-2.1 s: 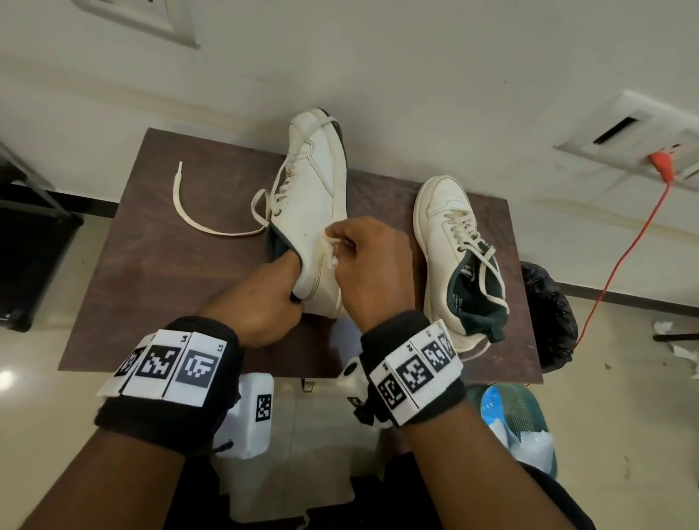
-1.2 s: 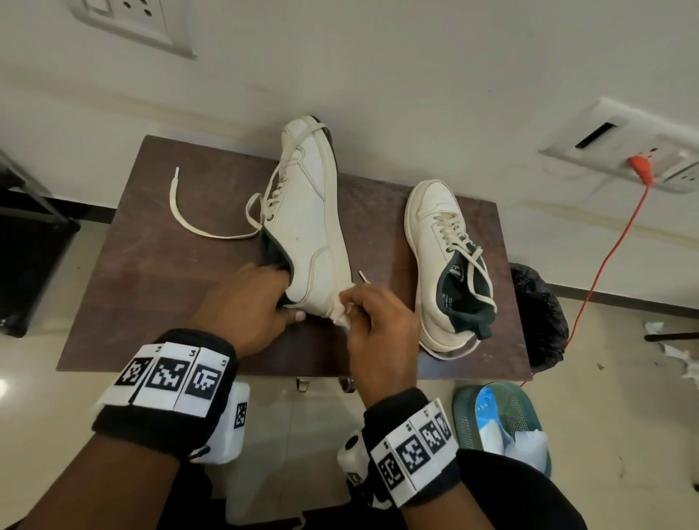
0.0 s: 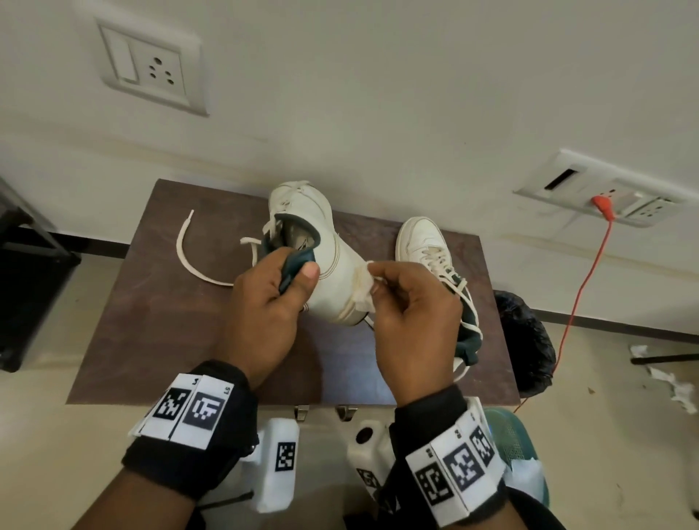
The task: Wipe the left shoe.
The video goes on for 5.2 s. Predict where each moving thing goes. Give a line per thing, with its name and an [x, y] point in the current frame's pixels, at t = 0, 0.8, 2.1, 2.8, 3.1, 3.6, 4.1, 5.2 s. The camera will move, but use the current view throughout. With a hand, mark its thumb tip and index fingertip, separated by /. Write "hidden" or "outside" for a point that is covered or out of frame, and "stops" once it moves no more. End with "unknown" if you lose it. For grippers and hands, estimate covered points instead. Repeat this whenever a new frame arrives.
white sneaker with green lining: [315, 254] [328, 242] [322, 244] [328, 244] [339, 250] [348, 257] [343, 256] [342, 260]
small white wipe: [364, 286] [342, 319] [371, 244] [366, 248] [358, 301] [376, 337] [372, 343] [420, 283]
left hand: [312, 264]/[324, 261] [316, 231]/[330, 239] [351, 248]/[367, 270] [356, 252]/[376, 277] [352, 252]/[361, 287] [364, 257]/[380, 278] [349, 248]/[372, 256] [389, 281]/[391, 240]
right hand: [381, 283]/[369, 266] [362, 316]/[347, 306] [391, 227]/[380, 225] [382, 245]/[374, 242] [378, 300]/[362, 298] [397, 338]/[379, 324] [391, 342]/[379, 330] [441, 277]/[443, 266]

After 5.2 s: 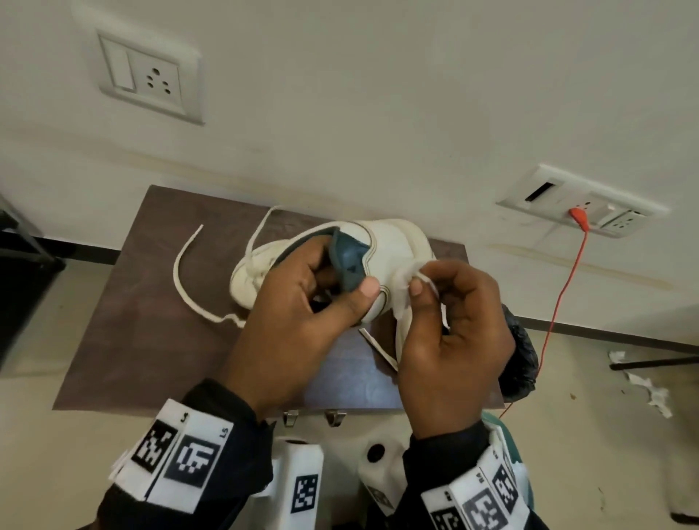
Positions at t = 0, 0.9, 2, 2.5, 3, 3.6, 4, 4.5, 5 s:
white sneaker with green lining: [333, 264] [371, 264] [326, 246] [316, 239] [323, 336] [315, 359] [311, 355] [320, 349] [322, 355]
small white wipe: [406, 286] [379, 292] [372, 273] [353, 270] [357, 294] [355, 289] [341, 301] [342, 322] [347, 319]
left hand: [377, 284]/[379, 246] [367, 252]/[394, 233] [301, 218]/[321, 200] [283, 208]/[308, 209] [326, 238]/[339, 265] [315, 274]/[335, 276] [308, 272]/[325, 273] [316, 271]/[337, 277] [324, 276]/[343, 285]
right hand: [425, 281]/[427, 271] [398, 291]/[394, 292] [394, 277]/[391, 266] [367, 270]/[361, 249] [369, 292]/[364, 275] [364, 287]/[350, 278] [351, 303]/[343, 291] [350, 316]/[340, 310] [355, 313]/[346, 304]

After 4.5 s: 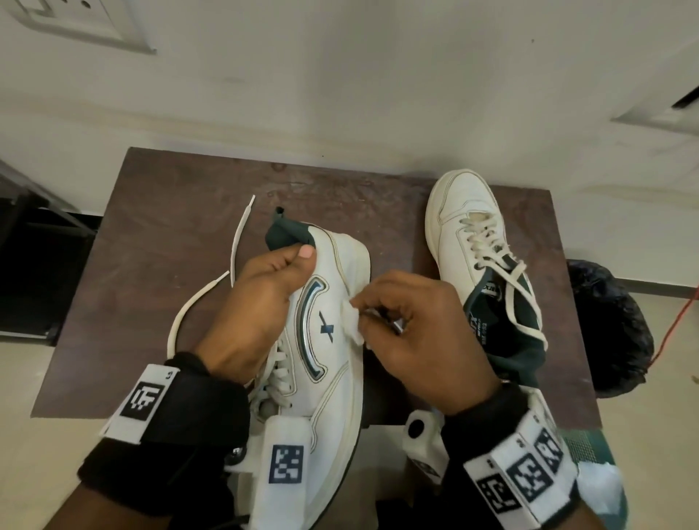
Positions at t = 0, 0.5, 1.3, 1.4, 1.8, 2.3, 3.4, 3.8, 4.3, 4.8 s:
white sneaker with green lining: [319, 361] [324, 368] [341, 363] [343, 363] [360, 367] [360, 370] [340, 368] [327, 368] [324, 368] [332, 349]
small white wipe: [352, 321] [357, 318] [362, 305] [362, 304] [379, 249] [384, 269] [363, 291] [334, 346] [354, 340] [366, 306]
left hand: [314, 250]/[343, 257] [325, 256]/[354, 267] [333, 245]/[362, 249] [338, 247]/[366, 252] [370, 262]/[392, 286] [372, 250]/[382, 288] [345, 260]/[361, 270] [330, 255]/[335, 278] [324, 251]/[331, 276] [324, 243]/[340, 258]
right hand: [363, 313]/[349, 304] [369, 309]/[356, 297] [368, 301]/[357, 290] [367, 301]/[355, 290] [394, 253]/[377, 243] [397, 269]/[382, 262] [373, 292]/[356, 285] [344, 339]/[324, 337] [368, 336]/[353, 334] [376, 304]/[362, 296]

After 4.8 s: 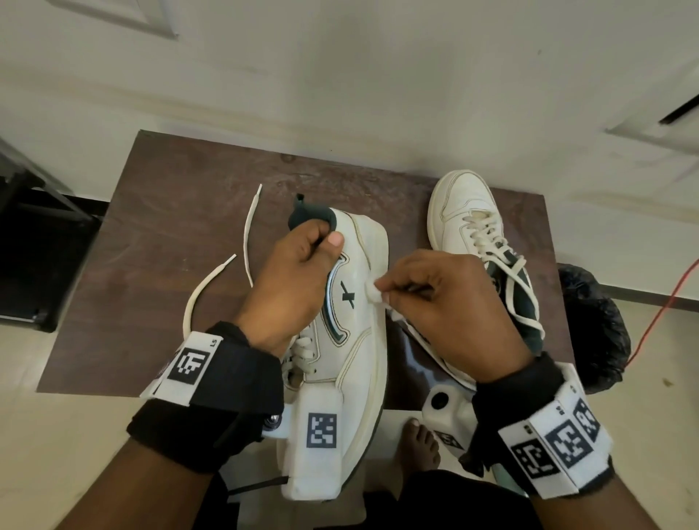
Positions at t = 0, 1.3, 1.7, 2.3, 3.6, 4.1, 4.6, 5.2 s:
white sneaker with green lining: [342, 333] [343, 305] [341, 304] [340, 303] [353, 303] [359, 299] [341, 292] [343, 294]
small white wipe: [376, 293] [378, 274] [370, 312] [333, 315] [363, 340] [397, 317] [376, 280] [383, 304]
left hand: [338, 232]/[353, 246] [340, 237]/[349, 225] [327, 221]/[350, 231] [339, 227]/[363, 237] [360, 239]/[369, 254] [356, 230]/[371, 230] [309, 225]/[332, 220] [335, 236]/[330, 226]
right hand: [385, 291]/[373, 284] [388, 274]/[370, 265] [380, 309]/[358, 305] [347, 311]/[328, 316] [381, 340]/[358, 346] [416, 313]/[396, 312] [394, 273]/[374, 268] [396, 301]/[376, 292]

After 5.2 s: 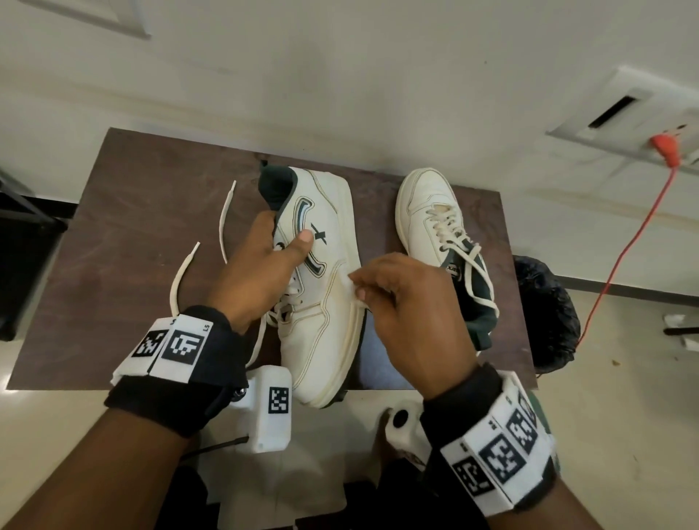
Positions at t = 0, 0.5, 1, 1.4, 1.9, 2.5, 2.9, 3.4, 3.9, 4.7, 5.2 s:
white sneaker with green lining: [317, 282] [324, 283] [332, 280] [334, 278] [335, 276] [333, 275] [332, 276] [324, 276] [328, 275] [344, 276] [359, 283]
small white wipe: [354, 288] [364, 286] [358, 302] [344, 330] [330, 330] [342, 320] [377, 281] [363, 332] [366, 367] [362, 342] [364, 371]
left hand: [308, 227]/[303, 219] [323, 229]/[315, 214] [346, 240]/[334, 222] [349, 243]/[337, 225] [337, 247]/[336, 221] [329, 249]/[336, 209] [318, 239]/[313, 240] [308, 238]/[304, 239] [319, 239]/[313, 238] [356, 246]/[348, 217] [370, 307]/[371, 218]
right hand: [366, 286]/[346, 277] [374, 275]/[351, 271] [376, 306]/[356, 308] [366, 334]/[342, 334] [349, 330]/[329, 333] [360, 325]/[345, 326] [394, 280]/[377, 273] [386, 334]/[372, 328] [374, 364]/[361, 357] [382, 344]/[363, 342] [379, 376]/[365, 376]

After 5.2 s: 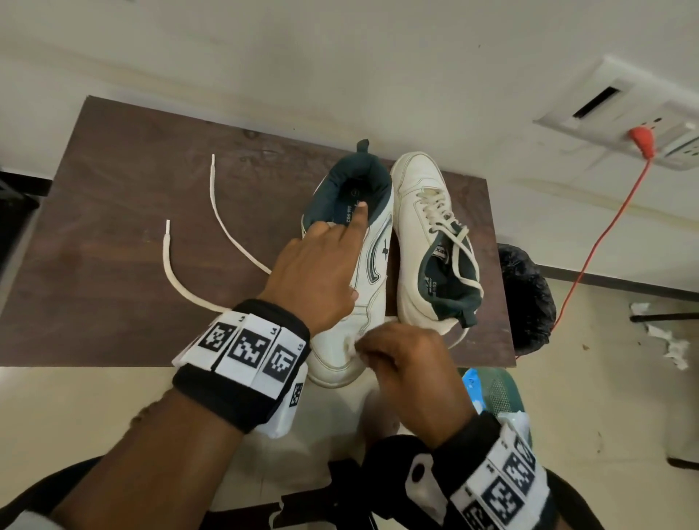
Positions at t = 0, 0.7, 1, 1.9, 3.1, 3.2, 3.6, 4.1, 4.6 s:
white sneaker with green lining: [349, 262] [335, 254] [333, 255] [337, 253] [314, 243] [295, 239] [282, 244] [270, 256] [243, 278]
small white wipe: [354, 348] [361, 335] [362, 305] [333, 332] [378, 340] [386, 319] [357, 336] [373, 315] [371, 301]
left hand: [360, 287]/[362, 198] [353, 278]/[342, 199] [352, 277]/[348, 197] [353, 277]/[326, 227] [346, 253]/[297, 237] [340, 252]/[293, 243] [334, 252]/[288, 251] [322, 259]/[273, 258] [297, 262]/[255, 275]
right hand: [368, 352]/[355, 352] [375, 339]/[359, 336] [373, 305]/[361, 308] [351, 340]/[335, 336] [383, 335]/[380, 325] [394, 314]/[389, 303] [367, 323]/[367, 315] [377, 311]/[375, 300] [380, 301]/[375, 293]

